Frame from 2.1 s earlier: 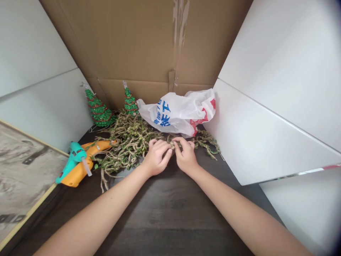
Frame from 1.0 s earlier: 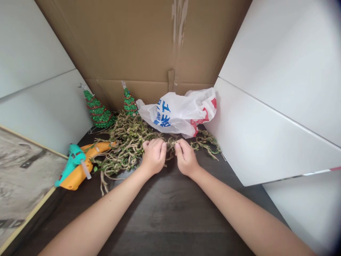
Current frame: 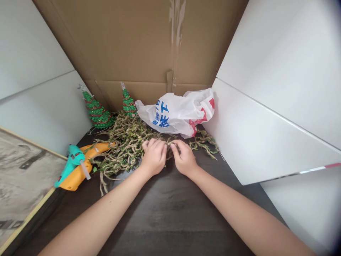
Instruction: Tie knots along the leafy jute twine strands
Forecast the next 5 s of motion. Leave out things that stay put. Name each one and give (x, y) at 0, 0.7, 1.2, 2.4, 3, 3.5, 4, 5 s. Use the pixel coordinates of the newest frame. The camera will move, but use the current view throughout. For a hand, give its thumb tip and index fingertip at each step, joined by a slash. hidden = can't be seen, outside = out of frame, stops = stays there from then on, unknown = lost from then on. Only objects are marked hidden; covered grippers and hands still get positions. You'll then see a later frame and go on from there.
left hand: (166, 146)/(167, 150) (164, 144)/(168, 147) (167, 145)/(170, 142) (166, 146)/(166, 151) (165, 146)/(170, 140) (170, 149)/(171, 152) (168, 149)/(172, 146) (167, 147)/(170, 145)

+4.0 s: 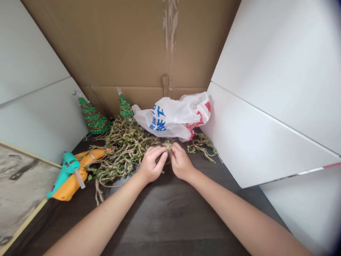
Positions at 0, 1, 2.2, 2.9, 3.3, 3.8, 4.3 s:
left hand: (166, 154)/(169, 151) (165, 152)/(167, 150) (167, 154)/(169, 152) (167, 152)/(164, 159) (166, 150)/(164, 156) (164, 153)/(170, 146) (165, 153)/(166, 155)
right hand: (168, 150)/(162, 149) (167, 154)/(165, 151) (173, 153)/(166, 149) (167, 156)/(166, 158) (173, 151)/(173, 157) (168, 153)/(165, 152) (171, 149)/(170, 153)

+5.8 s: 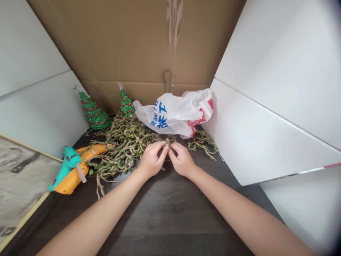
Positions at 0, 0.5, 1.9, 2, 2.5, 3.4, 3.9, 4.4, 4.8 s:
left hand: (167, 148)/(168, 146) (166, 146)/(164, 153) (166, 150)/(171, 141) (165, 149)/(169, 143) (165, 151)/(167, 155) (165, 148)/(168, 143) (165, 147)/(167, 140) (167, 148)/(168, 145) (171, 153)/(168, 158)
right hand: (168, 149)/(165, 151) (168, 150)/(168, 156) (171, 147)/(167, 149) (171, 147)/(167, 148) (172, 146)/(170, 151) (169, 148)/(167, 142) (171, 147)/(167, 145) (172, 146)/(169, 145) (173, 145)/(171, 142)

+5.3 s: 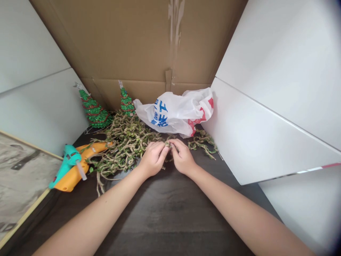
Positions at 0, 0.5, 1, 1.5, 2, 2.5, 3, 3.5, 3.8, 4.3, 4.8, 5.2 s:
left hand: (168, 149)/(167, 155) (167, 147)/(169, 144) (167, 147)/(167, 148) (168, 147)/(166, 150) (167, 147)/(168, 144) (168, 146)/(167, 147) (169, 151)/(168, 155) (165, 148)/(163, 156) (168, 149)/(164, 155) (167, 146)/(166, 149) (167, 147)/(167, 146) (166, 147)/(168, 146)
right hand: (172, 145)/(166, 144) (168, 149)/(164, 147) (172, 147)/(171, 152) (174, 143)/(176, 152) (171, 145)/(170, 143) (174, 143)/(172, 148) (174, 142)/(171, 147) (169, 147)/(170, 155) (168, 151)/(170, 156) (178, 141)/(180, 150) (169, 146)/(167, 146) (175, 146)/(175, 152)

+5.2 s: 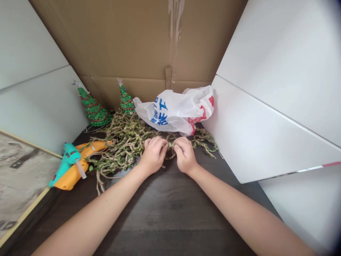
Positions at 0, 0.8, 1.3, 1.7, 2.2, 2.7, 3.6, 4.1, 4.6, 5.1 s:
left hand: (166, 146)/(168, 144) (171, 151)/(167, 157) (168, 148)/(170, 145) (168, 148)/(170, 144) (169, 148)/(167, 151) (166, 144)/(165, 145) (167, 144)/(167, 147) (166, 144)/(166, 147) (167, 148)/(172, 142) (169, 149)/(167, 154)
right hand: (175, 144)/(174, 151) (171, 142)/(171, 149) (171, 145)/(165, 144) (168, 146)/(164, 145) (172, 146)/(173, 153) (174, 143)/(175, 136) (171, 144)/(169, 138) (168, 146)/(168, 147) (169, 145)/(168, 150) (171, 144)/(168, 146)

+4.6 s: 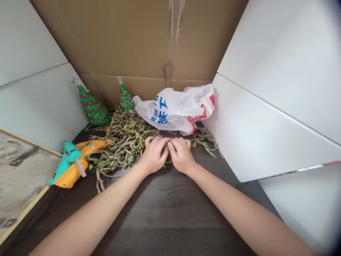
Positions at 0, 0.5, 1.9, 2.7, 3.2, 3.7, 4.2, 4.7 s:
left hand: (167, 147)/(172, 140) (169, 148)/(167, 153) (167, 145)/(170, 141) (166, 145)/(167, 146) (167, 145)/(166, 150) (165, 142)/(165, 143) (167, 144)/(167, 141) (166, 144)/(168, 142)
right hand: (169, 144)/(167, 149) (171, 143)/(168, 145) (168, 145)/(166, 147) (170, 145)/(166, 149) (173, 146)/(169, 151) (174, 140)/(175, 148) (169, 146)/(164, 140) (171, 143)/(170, 147)

